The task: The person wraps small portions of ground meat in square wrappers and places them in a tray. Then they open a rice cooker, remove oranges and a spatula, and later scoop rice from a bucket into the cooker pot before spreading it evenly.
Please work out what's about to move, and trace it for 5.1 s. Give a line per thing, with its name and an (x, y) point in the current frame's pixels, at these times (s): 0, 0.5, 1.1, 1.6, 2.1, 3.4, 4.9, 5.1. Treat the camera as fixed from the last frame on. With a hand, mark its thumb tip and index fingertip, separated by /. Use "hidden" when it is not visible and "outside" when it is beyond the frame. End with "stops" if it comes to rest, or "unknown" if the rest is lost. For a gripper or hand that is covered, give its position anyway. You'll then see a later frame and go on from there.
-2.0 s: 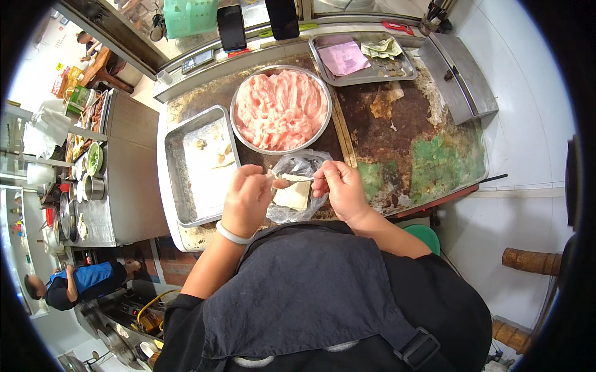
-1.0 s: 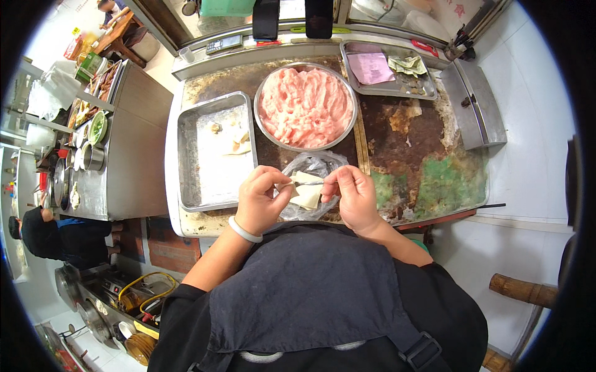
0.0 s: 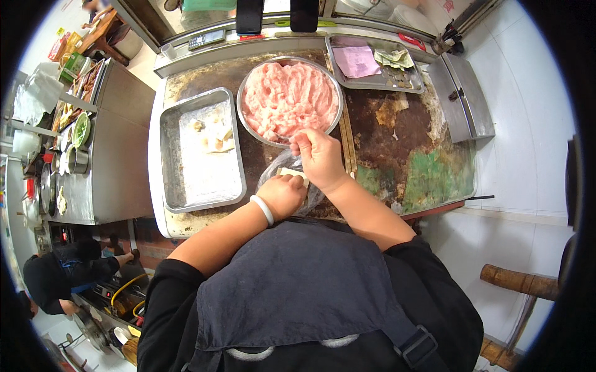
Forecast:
small metal spoon: (289, 140) (305, 171) (295, 181) (312, 139) (314, 145) (306, 143) (296, 177) (286, 183)
square wonton wrapper: (292, 176) (287, 185) (290, 176) (220, 162) (220, 162) hidden hidden hidden
square wonton wrapper: hidden hidden hidden hidden hidden (290, 186) (262, 175) (283, 177)
left hand: (301, 196)/(296, 194) (276, 176)/(279, 176) (278, 183)/(274, 175) (290, 197)/(291, 190) (297, 191)/(293, 191) (263, 181)/(260, 167) (265, 184)/(264, 180) (269, 184)/(266, 179)
right hand: (299, 132)/(296, 139) (331, 156)/(322, 167) (315, 174)/(308, 186) (331, 130)/(329, 139) (352, 126)/(339, 140) (315, 137)/(316, 143) (322, 159)/(310, 174) (307, 176)/(302, 188)

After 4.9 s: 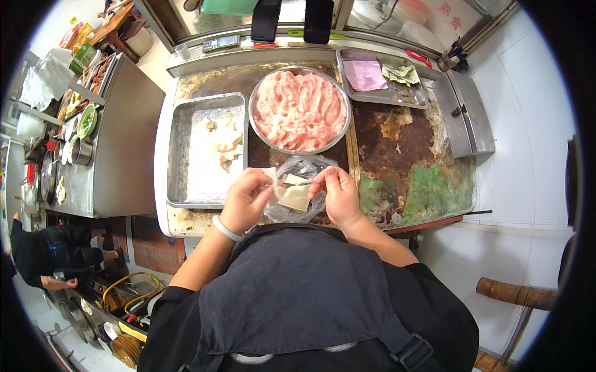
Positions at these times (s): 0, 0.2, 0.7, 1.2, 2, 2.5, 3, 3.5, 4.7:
small metal spoon: (302, 183) (293, 188) (296, 137) (299, 149) (309, 166) (298, 136) (299, 152) (315, 179) (298, 139)
square wonton wrapper: (270, 179) (290, 182) hidden hidden hidden hidden hidden hidden hidden
square wonton wrapper: hidden hidden (305, 192) (302, 188) (277, 173) hidden hidden hidden hidden
square wonton wrapper: hidden hidden hidden hidden (299, 189) (299, 189) (298, 183) (282, 177) hidden
square wonton wrapper: hidden hidden hidden hidden hidden hidden hidden (297, 196) (292, 183)
left hand: (271, 189)/(270, 184) (275, 188)/(272, 183) (301, 203)/(303, 195) (298, 199)/(297, 197) (266, 178)/(264, 174) (303, 204)/(305, 197) (293, 195)/(295, 193) (279, 184)/(281, 181) (290, 190)/(285, 185)
right hand: (328, 167)/(315, 181) (314, 182)/(308, 194) (302, 133)/(298, 136) (329, 138)/(314, 149) (347, 146)/(329, 164) (310, 139)/(310, 142) (327, 140)/(313, 152) (347, 160)/(332, 175) (329, 126)/(313, 137)

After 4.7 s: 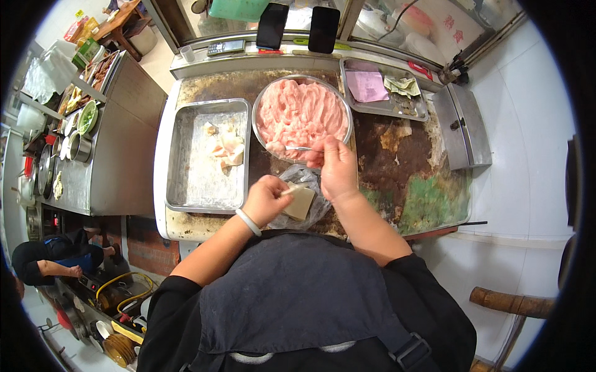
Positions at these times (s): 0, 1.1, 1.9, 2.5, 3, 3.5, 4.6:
small metal spoon: (300, 148) (316, 188) (313, 153) (320, 155) (319, 154) (297, 162) (303, 162)
square wonton wrapper: (292, 191) (257, 176) (222, 181) (220, 164) (217, 167) (211, 179) hidden
square wonton wrapper: hidden (294, 201) (294, 201) (294, 201) (294, 201) (294, 201) (276, 163)
left hand: (289, 197)/(284, 192) (253, 172)/(254, 170) (208, 163)/(226, 160) (218, 164)/(224, 152) (226, 180)/(224, 156) (198, 177)/(202, 167) (277, 172)/(277, 162)
right hand: (331, 136)/(314, 147) (331, 181)/(329, 188) (332, 152)/(335, 160) (336, 157)/(339, 162) (335, 156)/(338, 162) (307, 166)/(310, 167) (334, 147)/(318, 158)

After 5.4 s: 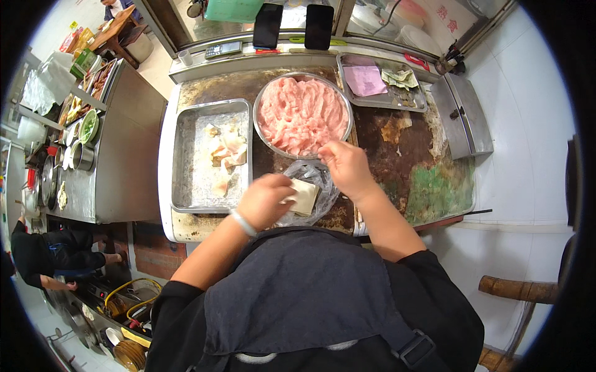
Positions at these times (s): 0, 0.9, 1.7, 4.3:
small metal spoon: (315, 146) (318, 167) hidden hidden
square wonton wrapper: (303, 196) (282, 184) hidden hidden
left hand: (290, 204)/(293, 194) (268, 175)/(272, 177) (263, 181)/(260, 167) (141, 264)/(142, 268)
right hand: (323, 146)/(324, 149) (349, 149)/(335, 162) (294, 138)/(296, 138) (153, 236)/(150, 236)

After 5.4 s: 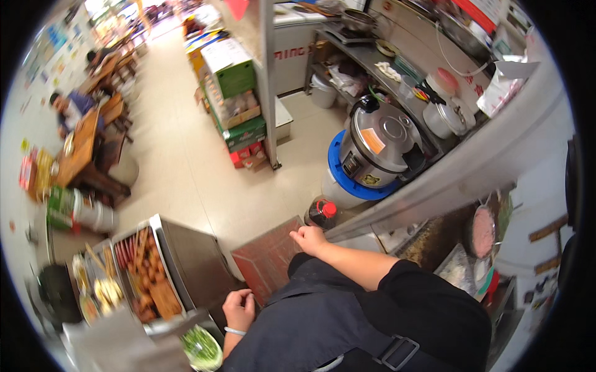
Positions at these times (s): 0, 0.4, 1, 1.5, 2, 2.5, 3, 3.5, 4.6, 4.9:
clear plastic container: (407, 93) (407, 93) (407, 93) (407, 93) (407, 93) (404, 69) outside (432, 9) stops
left hand: (250, 294)/(249, 292) (225, 192)/(216, 202) (299, 118)/(301, 113) (279, 112)/(272, 111) (248, 111)/(242, 112) (270, 94)/(266, 96) (302, 75)/(300, 76) (310, 65)/(309, 66) (424, 98)/(438, 98) (416, 101)/(421, 101)
right hand: (290, 234)/(299, 239) (311, 174)/(311, 176) (353, 148)/(354, 150) (383, 114)/(384, 115) (407, 101)/(400, 107) (408, 75)/(407, 74) outside/(443, 3) (442, 1)/(446, 9) (378, 91)/(383, 95) (428, 111)/(423, 120)

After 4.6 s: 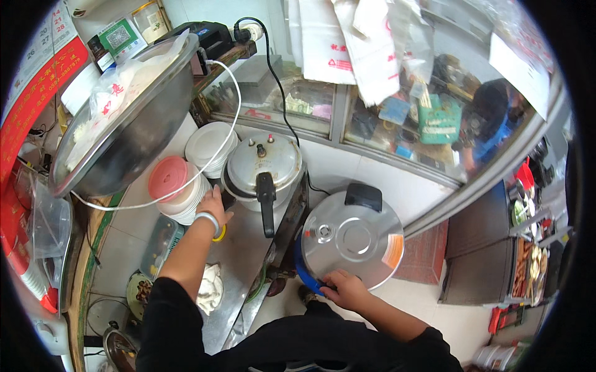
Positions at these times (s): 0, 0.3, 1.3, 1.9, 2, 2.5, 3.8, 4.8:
pressure cooker with lid: (264, 168) (264, 169) (219, 259) (183, 304) stops
steel rice cooker lid: (354, 238) (354, 238) (354, 238) (354, 238) (354, 238) (354, 238) (351, 240) (348, 221)
left hand: (230, 216)/(215, 191) (238, 229)/(228, 221) (237, 314)/(226, 316) (208, 340)/(198, 341) (201, 342)/(191, 341) (186, 350)/(171, 341) (312, 285)/(322, 299) (313, 275)/(324, 288)
right hand: (321, 290)/(324, 280) (287, 203)/(290, 207) (266, 304)/(268, 302) (217, 345)/(222, 348) (208, 349)/(214, 354) (251, 350)/(252, 337) (340, 302)/(342, 290) (382, 258)/(374, 241)

